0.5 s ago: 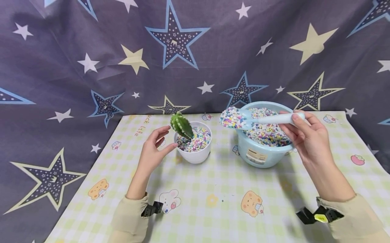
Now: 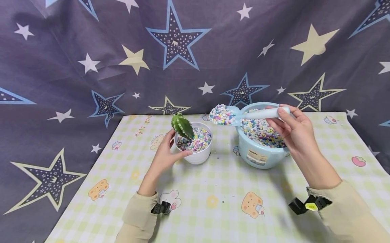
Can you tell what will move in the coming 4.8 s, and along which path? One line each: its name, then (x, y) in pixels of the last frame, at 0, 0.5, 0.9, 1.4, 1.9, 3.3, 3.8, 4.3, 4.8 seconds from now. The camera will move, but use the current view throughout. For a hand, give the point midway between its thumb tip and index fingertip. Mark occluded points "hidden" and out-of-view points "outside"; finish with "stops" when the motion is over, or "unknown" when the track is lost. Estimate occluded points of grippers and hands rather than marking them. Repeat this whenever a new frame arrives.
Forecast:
light blue plastic scoop: (249, 115) (237, 117) (231, 120) (228, 122) (225, 124) stops
right hand: (273, 109) (257, 108) (249, 110) (243, 110) (240, 111) stops

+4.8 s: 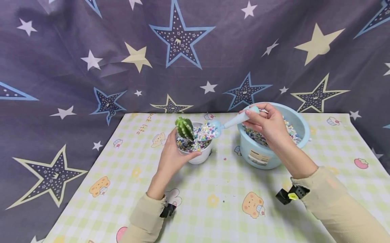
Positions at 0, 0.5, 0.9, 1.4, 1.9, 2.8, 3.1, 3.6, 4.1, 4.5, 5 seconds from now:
light blue plastic scoop: (227, 124) (227, 125) (228, 125) (229, 126) (229, 126) (227, 126) (226, 126) (224, 126) (222, 125) (218, 125) (216, 125)
right hand: (242, 109) (242, 110) (244, 110) (244, 110) (244, 110) (241, 109) (239, 109) (236, 108) (231, 107) (223, 106) (220, 105)

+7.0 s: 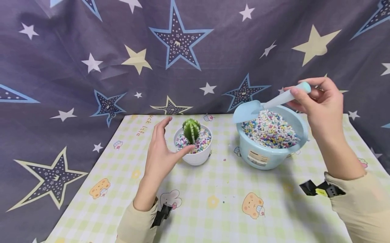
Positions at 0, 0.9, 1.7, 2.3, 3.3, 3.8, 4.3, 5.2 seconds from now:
light blue plastic scoop: (271, 103) (288, 108) (301, 112) (313, 116) (289, 123) (295, 123) (299, 122) (294, 122)
left hand: (178, 131) (217, 129) (238, 131) (243, 131) (243, 131) (243, 132) (240, 133) (234, 140)
right hand: (288, 88) (310, 93) (326, 98) (335, 101) (310, 115) (320, 119) (327, 118) (321, 117)

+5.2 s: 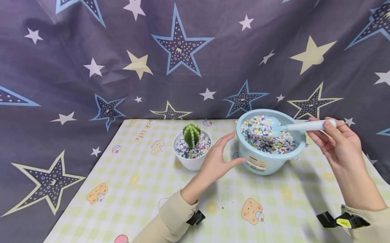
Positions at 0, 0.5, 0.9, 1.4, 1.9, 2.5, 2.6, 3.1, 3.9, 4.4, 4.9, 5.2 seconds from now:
light blue plastic scoop: (292, 127) (281, 127) (272, 127) (261, 128) (249, 131) (246, 133) (245, 134) (242, 137) (236, 139) stops
left hand: (234, 145) (227, 155) (211, 161) (175, 154) (178, 144) (180, 145) (181, 145) (186, 142) stops
right hand: (318, 123) (308, 122) (299, 121) (287, 121) (272, 122) (267, 124) (267, 124) (263, 124) (257, 124) (255, 123) stops

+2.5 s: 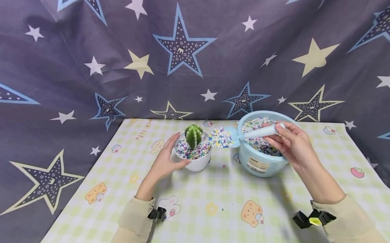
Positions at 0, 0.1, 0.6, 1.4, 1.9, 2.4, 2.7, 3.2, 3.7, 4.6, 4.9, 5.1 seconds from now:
light blue plastic scoop: (247, 135) (246, 136) (243, 138) (238, 140) (236, 140) (235, 138) (235, 138) (235, 138) (233, 136) stops
right hand: (269, 126) (269, 126) (265, 126) (258, 126) (257, 124) (256, 123) (256, 123) (254, 123) (253, 119) stops

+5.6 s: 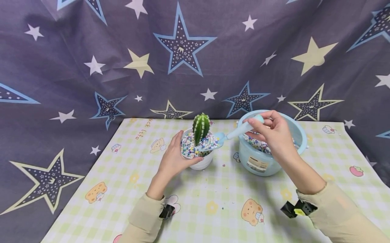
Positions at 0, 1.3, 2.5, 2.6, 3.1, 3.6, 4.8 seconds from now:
light blue plastic scoop: (229, 136) (228, 135) (223, 131) (222, 132) (217, 131) (217, 134) (242, 128)
right hand: (248, 119) (245, 118) (234, 114) (233, 114) (224, 114) (222, 117) (255, 111)

